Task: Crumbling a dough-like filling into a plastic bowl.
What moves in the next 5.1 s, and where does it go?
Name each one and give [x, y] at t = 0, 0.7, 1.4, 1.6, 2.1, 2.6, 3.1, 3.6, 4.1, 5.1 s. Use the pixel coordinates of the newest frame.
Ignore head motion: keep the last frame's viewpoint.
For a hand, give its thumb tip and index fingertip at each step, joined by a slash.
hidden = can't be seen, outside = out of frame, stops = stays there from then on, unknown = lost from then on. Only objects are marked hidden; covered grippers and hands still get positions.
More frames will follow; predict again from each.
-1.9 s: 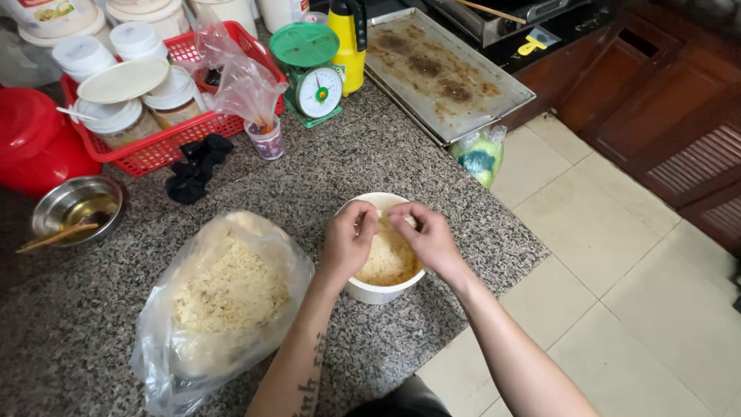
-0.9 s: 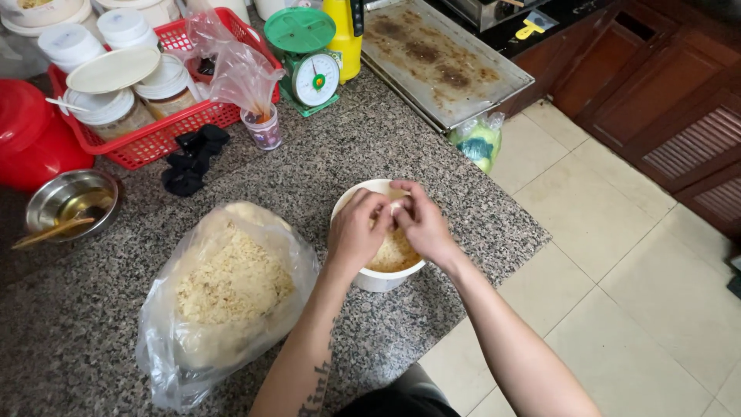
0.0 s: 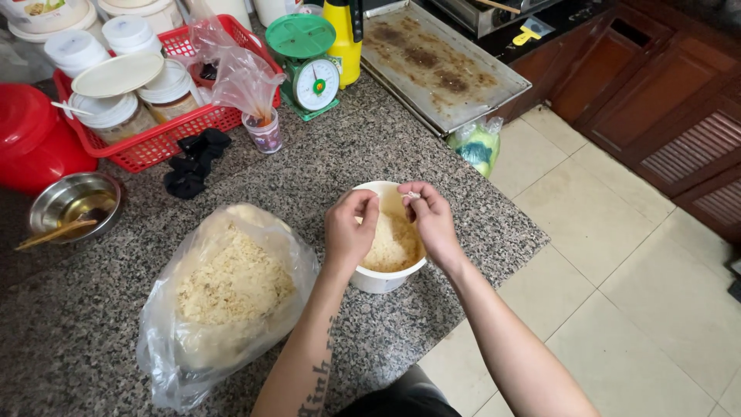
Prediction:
pale yellow piece of filling: [360, 218] [384, 199] [381, 207] [346, 216] [379, 201] [390, 203] [391, 203] [362, 216] [358, 216] [366, 215]
left hand: [374, 200]/[376, 198] [377, 202]/[379, 200] [378, 208]/[377, 208] [355, 197]/[357, 199] [370, 201]/[369, 201] [386, 209]/[385, 205] [385, 209]/[383, 203] [377, 200]/[376, 202] [370, 197]/[372, 197] [377, 205]/[379, 193]
right hand: [413, 198]/[399, 190] [388, 207]/[383, 206] [385, 207]/[386, 209] [399, 197]/[397, 199] [392, 203]/[391, 203] [397, 206]/[394, 182] [395, 206]/[386, 186] [403, 201]/[394, 180] [404, 200]/[391, 190] [401, 209]/[394, 183]

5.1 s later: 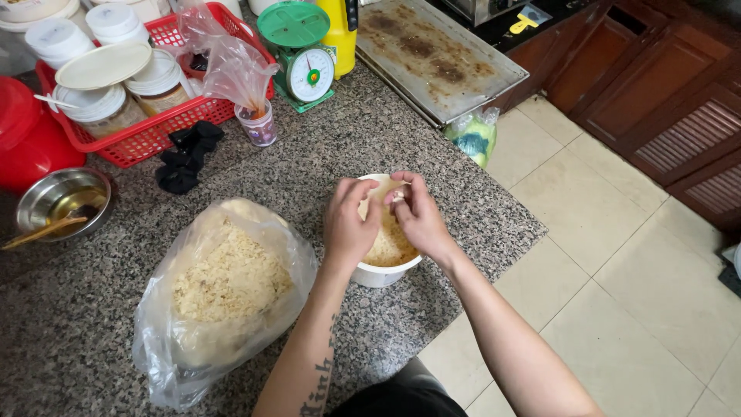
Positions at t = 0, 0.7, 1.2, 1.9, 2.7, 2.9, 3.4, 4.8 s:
pale yellow piece of filling: [364, 208] [379, 196] [382, 196] [382, 196] [380, 199] [351, 213] [354, 213] [383, 197]
left hand: [375, 199]/[376, 186] [376, 198]/[376, 199] [380, 199]/[379, 200] [380, 204]/[376, 206] [375, 201]/[375, 203] [362, 196]/[363, 197] [366, 192]/[366, 195] [378, 199]/[378, 200]
right hand: [399, 202]/[393, 176] [382, 205]/[380, 201] [384, 203]/[384, 202] [386, 203]/[384, 200] [384, 203]/[382, 200] [393, 196]/[390, 194] [399, 193]/[393, 193] [392, 198]/[388, 199]

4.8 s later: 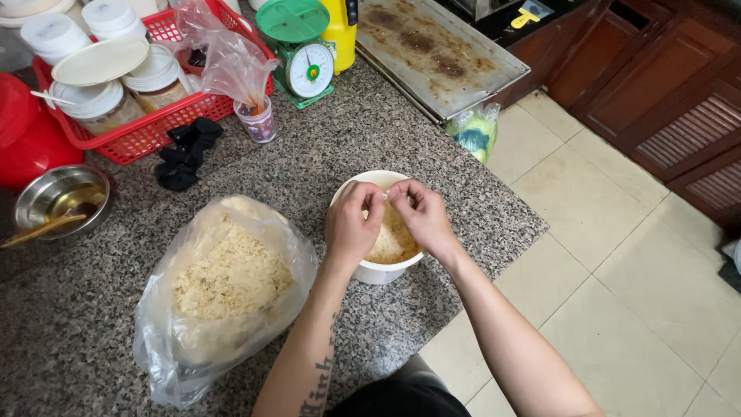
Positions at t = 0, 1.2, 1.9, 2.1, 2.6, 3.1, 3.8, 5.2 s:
pale yellow piece of filling: [383, 193] [364, 208] [371, 209] [390, 204] [386, 193] [373, 197] [360, 206] [387, 197]
left hand: [378, 195]/[378, 196] [373, 200]/[379, 191] [383, 199]/[388, 192] [397, 208]/[391, 201] [383, 196]/[382, 195] [373, 191]/[377, 191] [372, 190]/[370, 190] [381, 201]/[380, 204]
right hand: [392, 195]/[388, 196] [403, 194]/[398, 169] [404, 187]/[397, 163] [411, 182]/[399, 163] [391, 197]/[394, 179] [400, 188]/[396, 184] [403, 185]/[398, 190] [395, 195]/[392, 196]

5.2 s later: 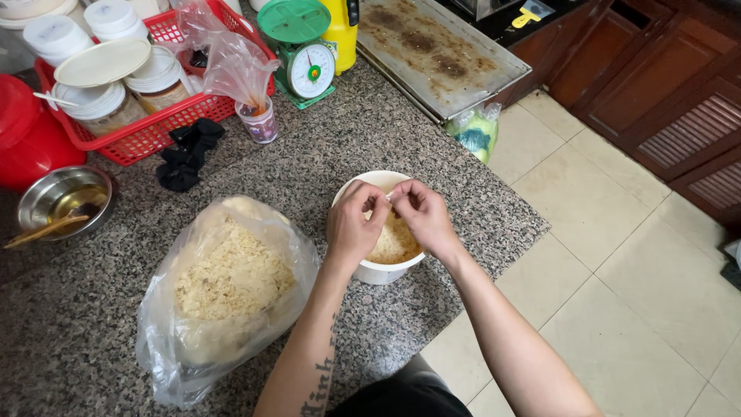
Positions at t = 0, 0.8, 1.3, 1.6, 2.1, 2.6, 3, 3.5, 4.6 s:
pale yellow piece of filling: [388, 197] [386, 194] [386, 194] [360, 211] [383, 192] [355, 211] [360, 206] [355, 208] [354, 210]
left hand: [382, 200]/[380, 204] [383, 199]/[382, 202] [381, 200]/[380, 201] [375, 192]/[374, 196] [376, 193]/[375, 196] [368, 191]/[370, 197] [372, 196]/[372, 194] [367, 191]/[368, 187] [366, 189]/[367, 191]
right hand: [395, 195]/[393, 196] [392, 194]/[391, 198] [389, 196]/[388, 200] [398, 189]/[393, 194] [399, 188]/[394, 194] [410, 181]/[399, 192] [403, 181]/[390, 190] [395, 219]/[384, 208] [395, 242]/[393, 243]

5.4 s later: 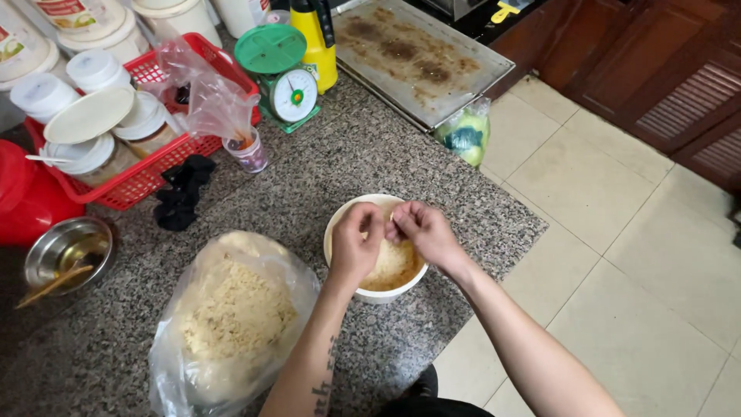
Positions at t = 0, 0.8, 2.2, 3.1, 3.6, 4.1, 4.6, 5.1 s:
pale yellow piece of filling: [388, 217] [361, 225] [374, 221] [355, 227] [381, 216] [353, 232] [354, 231] [381, 217]
left hand: [380, 217]/[380, 215] [369, 209]/[373, 212] [371, 218]/[372, 216] [362, 214]/[364, 214] [380, 221]/[380, 222] [364, 218]/[367, 218] [364, 216]/[367, 217] [374, 216]/[376, 216]

